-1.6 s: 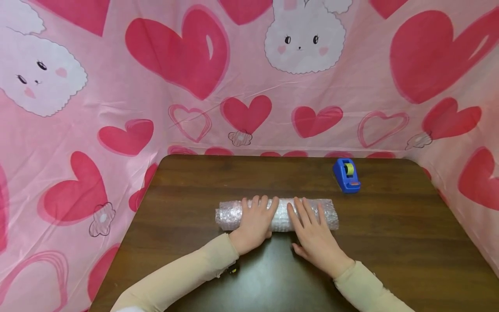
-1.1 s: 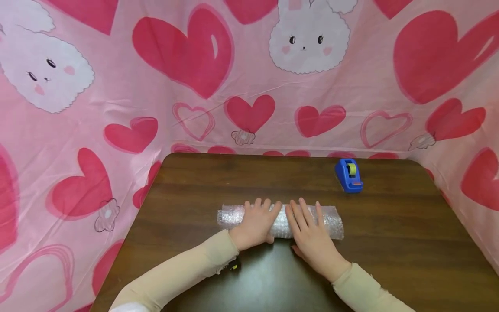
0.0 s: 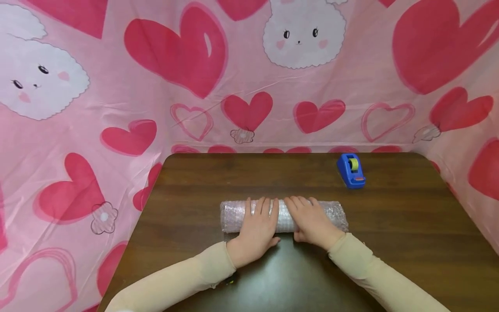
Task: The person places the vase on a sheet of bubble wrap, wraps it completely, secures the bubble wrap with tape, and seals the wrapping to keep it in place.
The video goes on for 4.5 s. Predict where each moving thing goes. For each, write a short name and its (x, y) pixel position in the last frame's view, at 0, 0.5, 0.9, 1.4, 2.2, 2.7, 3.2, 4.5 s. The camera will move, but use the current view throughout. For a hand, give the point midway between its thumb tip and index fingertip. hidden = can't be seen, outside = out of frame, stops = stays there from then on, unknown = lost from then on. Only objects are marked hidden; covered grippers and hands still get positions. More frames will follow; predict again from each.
bubble-wrapped vase: (284, 217) (283, 212) (283, 211) (284, 210) (285, 224) (286, 231) (286, 226) (286, 217)
left hand: (279, 221) (277, 217) (274, 211) (275, 214) (276, 226) (276, 232) (280, 225) (280, 222)
right hand: (291, 218) (289, 216) (290, 215) (291, 213) (294, 226) (290, 235) (290, 228) (290, 224)

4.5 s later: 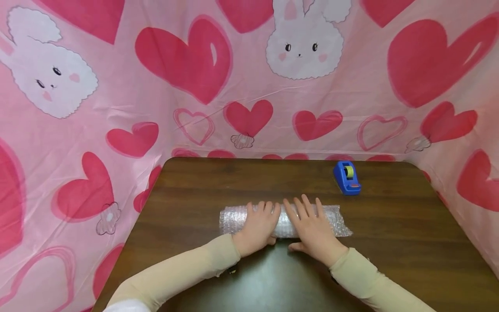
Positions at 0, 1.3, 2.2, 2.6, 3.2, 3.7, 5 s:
right hand: (287, 228) (291, 223) (300, 219) (332, 196) (358, 176) (359, 181) (360, 181)

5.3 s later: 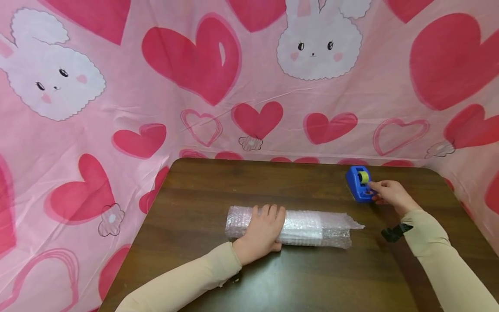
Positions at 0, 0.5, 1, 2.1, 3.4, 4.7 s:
strip of clear tape: (367, 185) (369, 187) (368, 193) (370, 202) (369, 197) (368, 201)
right hand: (374, 188) (375, 191) (375, 199) (375, 205) (374, 202) (371, 203)

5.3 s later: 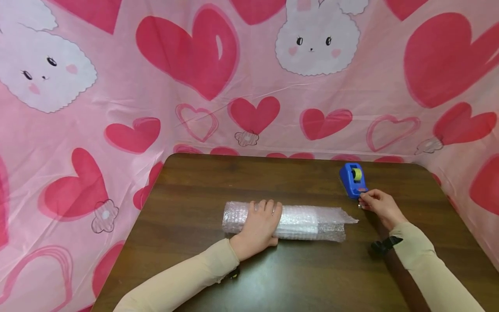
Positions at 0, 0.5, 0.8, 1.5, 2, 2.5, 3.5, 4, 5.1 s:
strip of clear tape: (360, 200) (360, 199) (359, 202) (361, 206) (356, 198) (319, 190) (287, 205) (285, 214) (287, 218)
right hand: (364, 198) (363, 199) (363, 199) (365, 203) (361, 195) (323, 188) (289, 205) (287, 217) (289, 234)

